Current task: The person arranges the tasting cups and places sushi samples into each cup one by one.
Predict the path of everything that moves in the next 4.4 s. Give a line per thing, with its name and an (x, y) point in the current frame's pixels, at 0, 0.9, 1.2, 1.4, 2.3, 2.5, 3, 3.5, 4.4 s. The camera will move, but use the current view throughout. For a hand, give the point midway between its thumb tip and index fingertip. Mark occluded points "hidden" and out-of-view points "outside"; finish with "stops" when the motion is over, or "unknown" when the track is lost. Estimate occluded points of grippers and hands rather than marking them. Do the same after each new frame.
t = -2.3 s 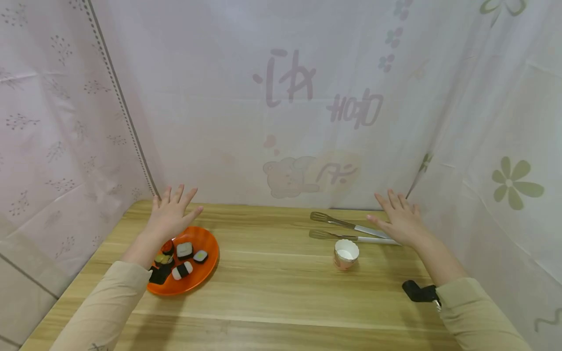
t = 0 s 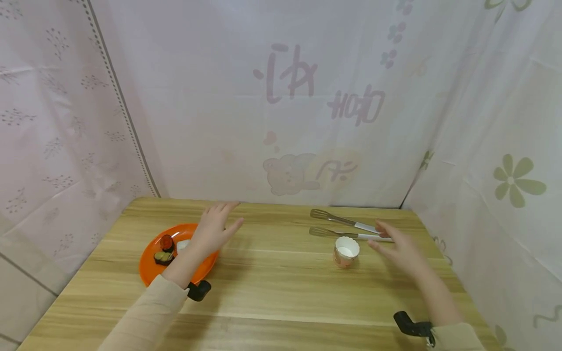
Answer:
left hand: (253, 210) (284, 218) (292, 222) (298, 225) (316, 233) (319, 234) (327, 239) (334, 244) (344, 251)
right hand: (381, 231) (373, 243) (370, 246) (367, 247) (365, 249) (365, 250) (362, 249) (358, 251) (356, 253)

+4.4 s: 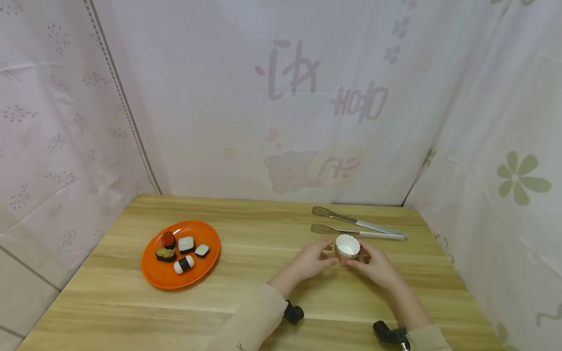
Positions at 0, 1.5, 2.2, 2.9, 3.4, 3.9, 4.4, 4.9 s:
stack of pink paper cups: (347, 251) (341, 249) (337, 248) (333, 250) (326, 248) (319, 246) (313, 249) (307, 252)
white patterned paper cup: (348, 246) (342, 245) (338, 244) (333, 246) (326, 244) (319, 242) (313, 245) (307, 247)
left hand: (346, 249) (343, 244) (338, 244) (334, 245) (327, 243) (319, 240) (315, 243) (312, 249)
right hand: (358, 250) (353, 249) (347, 250) (340, 251) (334, 249) (327, 247) (320, 250) (315, 252)

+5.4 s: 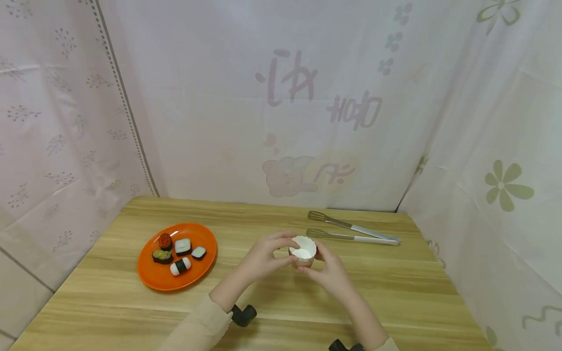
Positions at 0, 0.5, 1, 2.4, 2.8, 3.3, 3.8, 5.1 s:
stack of pink paper cups: (302, 253) (301, 254) (300, 254) (300, 263) (301, 261) (302, 261) (303, 262) (304, 265)
white patterned paper cup: (302, 249) (301, 249) (300, 249) (299, 242) (290, 234) (274, 230) (259, 230) (243, 237)
left hand: (307, 255) (305, 260) (304, 259) (302, 249) (295, 242) (281, 238) (267, 237) (253, 243)
right hand: (310, 253) (309, 254) (308, 254) (308, 258) (310, 260) (310, 261) (312, 261) (314, 265)

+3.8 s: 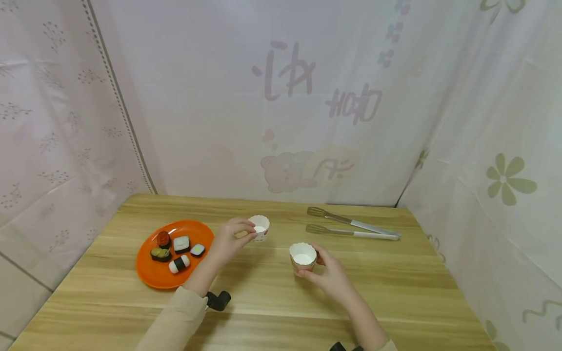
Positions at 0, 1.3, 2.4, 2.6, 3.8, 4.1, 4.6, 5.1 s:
white patterned paper cup: (258, 228) (242, 235) stops
left hand: (266, 235) (252, 240) (252, 245) (252, 245) (258, 234) (263, 233) (267, 234) (275, 237)

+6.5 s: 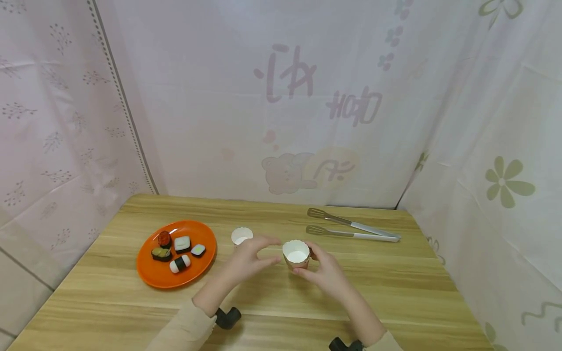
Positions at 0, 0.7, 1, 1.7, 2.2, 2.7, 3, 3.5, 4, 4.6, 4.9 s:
stack of pink paper cups: (296, 256) (295, 261) (295, 261) (295, 262) (295, 263) stops
green paper cup: (296, 253) (295, 255) (295, 255) (295, 256) (294, 257) (294, 257) (294, 257) (294, 256) (292, 254) (289, 246) (284, 242)

